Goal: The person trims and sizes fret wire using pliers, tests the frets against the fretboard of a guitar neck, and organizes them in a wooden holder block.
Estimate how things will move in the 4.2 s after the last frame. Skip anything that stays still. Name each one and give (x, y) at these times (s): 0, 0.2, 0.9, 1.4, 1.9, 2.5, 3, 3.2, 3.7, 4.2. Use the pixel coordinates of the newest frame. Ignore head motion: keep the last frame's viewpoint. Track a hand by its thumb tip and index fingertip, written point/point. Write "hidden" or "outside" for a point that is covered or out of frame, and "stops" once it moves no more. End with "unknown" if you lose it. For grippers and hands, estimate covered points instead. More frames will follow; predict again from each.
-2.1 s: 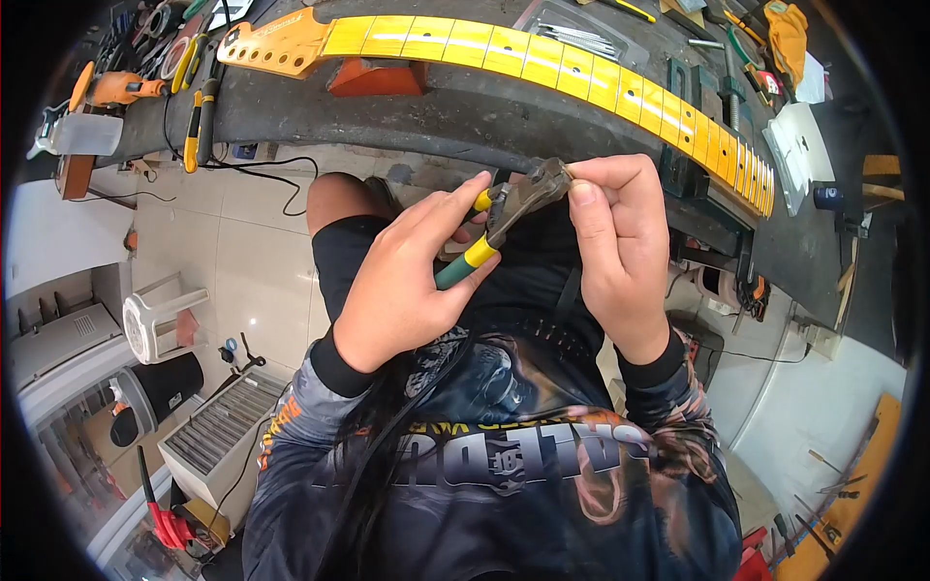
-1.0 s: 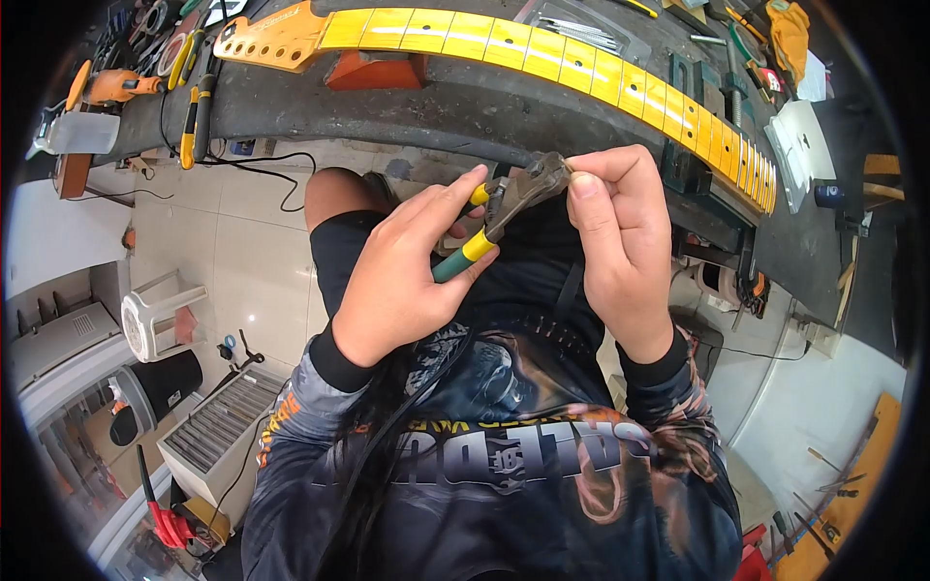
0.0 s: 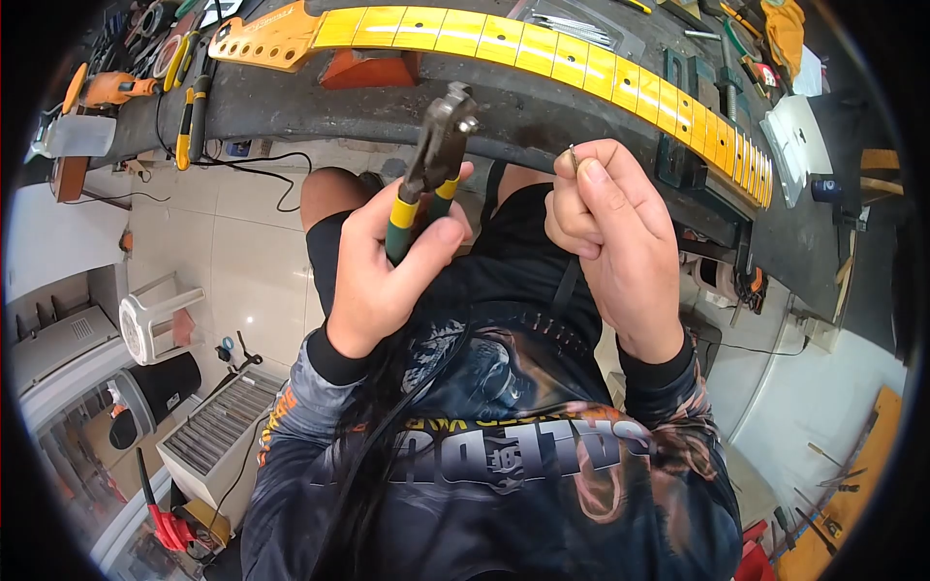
green and yellow handled pliers: (427, 177) (415, 167) (536, 121) (630, 115) (657, 110) (654, 224) stops
short silver fret wire: (574, 158) (570, 159) (611, 213) (683, 212) (708, 207) (730, 146) stops
left hand: (458, 224)/(463, 169) (456, 222)/(458, 166) (611, 214)/(598, 151) (684, 222)/(675, 161) (705, 196)/(696, 158) (617, 240)/(638, 201) (608, 236)/(640, 200) stops
right hand: (588, 164)/(557, 168) (589, 163)/(553, 172) (618, 197)/(608, 195) (647, 288)/(701, 178) (683, 258)/(718, 173) (736, 182)/(737, 118) stops

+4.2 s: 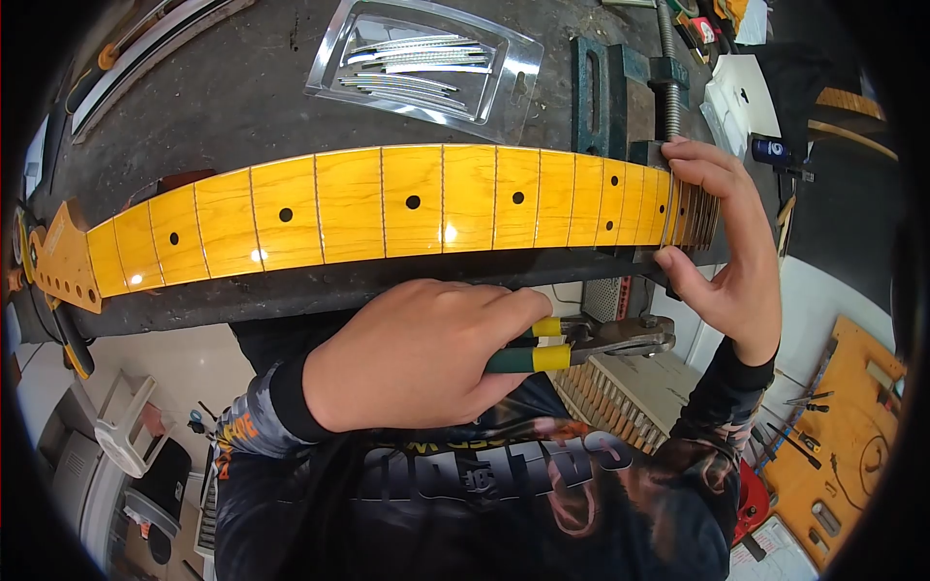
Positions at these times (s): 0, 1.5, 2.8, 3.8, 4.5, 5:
green and yellow handled pliers: (568, 343) (419, 382) (435, 385) (428, 375) (318, 412) (288, 439)
short silver fret wire: (668, 208) (536, 406) (539, 361) (521, 329) (501, 427) (475, 448)
left hand: (505, 372)/(538, 317) (393, 416)/(392, 354) (400, 430)/(403, 354) (399, 411)/(409, 354) (431, 448)/(407, 391) (421, 469)/(382, 400)
right hand: (670, 251)/(680, 170) (535, 422)/(541, 402) (527, 378)/(537, 356) (505, 343)/(518, 337) (521, 425)/(510, 397) (489, 452)/(500, 427)

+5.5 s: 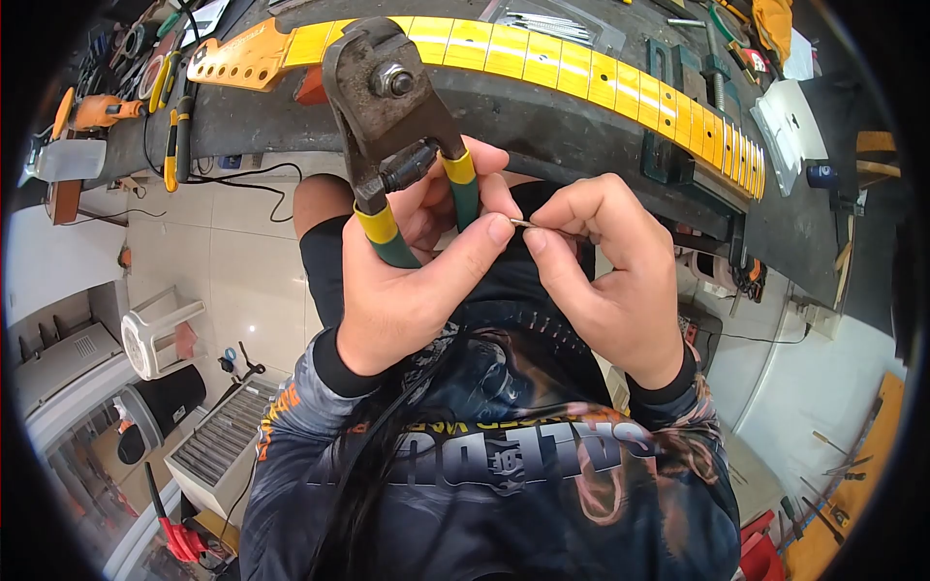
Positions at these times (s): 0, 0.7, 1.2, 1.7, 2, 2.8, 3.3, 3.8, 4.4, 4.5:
green and yellow handled pliers: (407, 163) (420, 153) (417, 154) (419, 148) (523, 121) (652, 122) (649, 251) stops
short silver fret wire: (535, 227) (551, 234) (541, 231) (538, 212) (608, 197) (691, 216) (723, 142) (722, 137) (713, 137) (714, 137)
left hand: (507, 227)/(495, 152) (509, 218)/(500, 151) (510, 225)/(500, 151) (526, 219)/(506, 140) (601, 217)/(589, 139) (699, 225)/(692, 178) (603, 257)/(637, 207) stops
right hand: (533, 235)/(547, 226) (537, 230)/(549, 234) (533, 235)/(541, 238) (548, 219)/(556, 221) (609, 201)/(617, 194) (671, 269)/(704, 178) (730, 178)/(728, 109) (727, 174)/(724, 104) stops

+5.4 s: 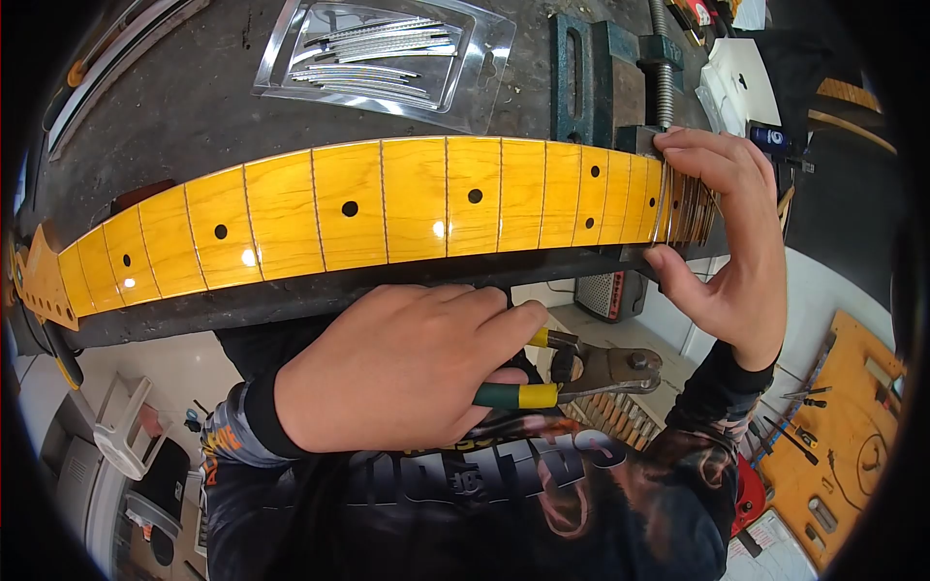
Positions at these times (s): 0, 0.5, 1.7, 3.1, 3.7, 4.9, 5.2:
green and yellow handled pliers: (562, 369) (562, 368) (563, 368) (268, 538) hidden hidden hidden
left hand: (501, 390)/(533, 318) (500, 390)/(531, 317) (487, 393)/(537, 317) (310, 553)/(286, 535) unknown

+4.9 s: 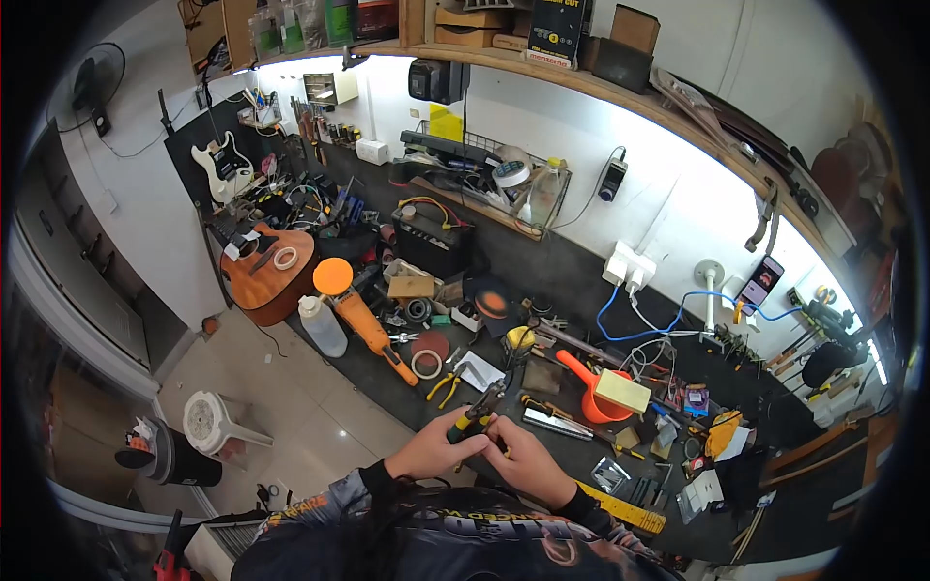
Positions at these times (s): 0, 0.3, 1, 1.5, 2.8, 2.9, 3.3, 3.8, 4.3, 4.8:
green and yellow handled pliers: (474, 415) (450, 397) (352, 411) (347, 415) (409, 461) (410, 460) (424, 464) (449, 474) (462, 478) (476, 484)
left hand: (486, 439)/(492, 416) (456, 425)/(469, 405) (347, 438)/(371, 423) (345, 434)/(362, 420) (418, 488)/(427, 468) (417, 486)/(427, 465) (429, 492)/(440, 474) (450, 497)/(460, 476) (466, 500)/(477, 486) (478, 508)/(490, 495)
right hand: (482, 445)/(493, 440) (453, 432)/(467, 430) (345, 440)/(359, 443) (347, 439)/(356, 438) (418, 490)/(430, 488) (416, 493)/(425, 487) (431, 500)/(440, 491) (445, 504)/(456, 497) (463, 510)/(473, 505) (471, 519)/(483, 509)

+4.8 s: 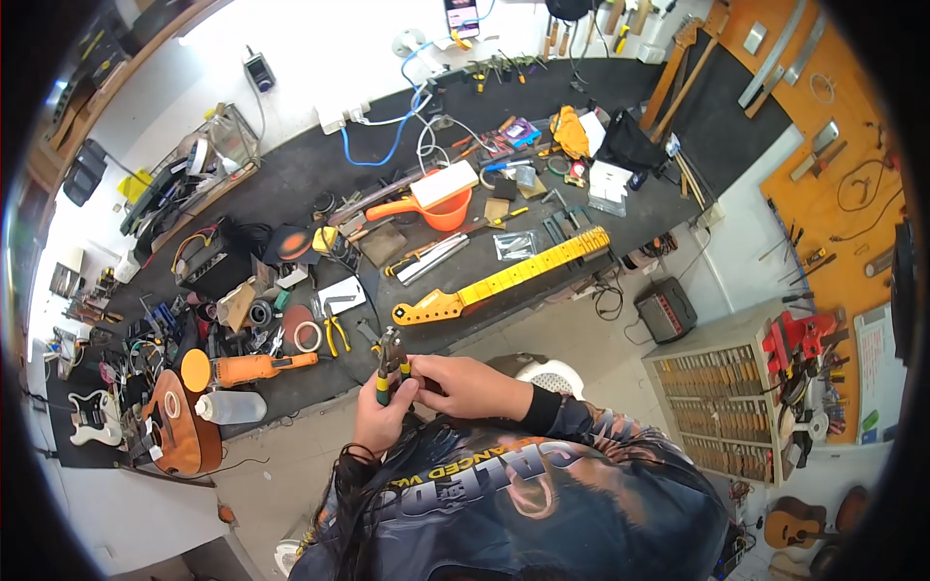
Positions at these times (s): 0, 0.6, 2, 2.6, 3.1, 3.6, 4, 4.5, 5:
green and yellow handled pliers: (389, 367) (336, 423) (269, 549) (236, 521) (184, 509) (146, 505) (137, 503) (116, 479) (106, 451)
left hand: (414, 382)/(412, 363) (356, 442)/(355, 421) (285, 562)/(282, 547) (245, 530)/(245, 518) (188, 510)/(188, 498) (149, 509)/(147, 498) (138, 504)/(137, 495) (118, 477)/(121, 478) (108, 457)/(110, 454)
right hand: (419, 396)/(418, 379) (355, 461)/(342, 441) (288, 570)/(277, 557) (250, 536)/(247, 527) (185, 511)/(184, 506) (150, 512)/(151, 508) (140, 507)/(141, 504) (118, 480)/(119, 477) (110, 468)/(113, 467)

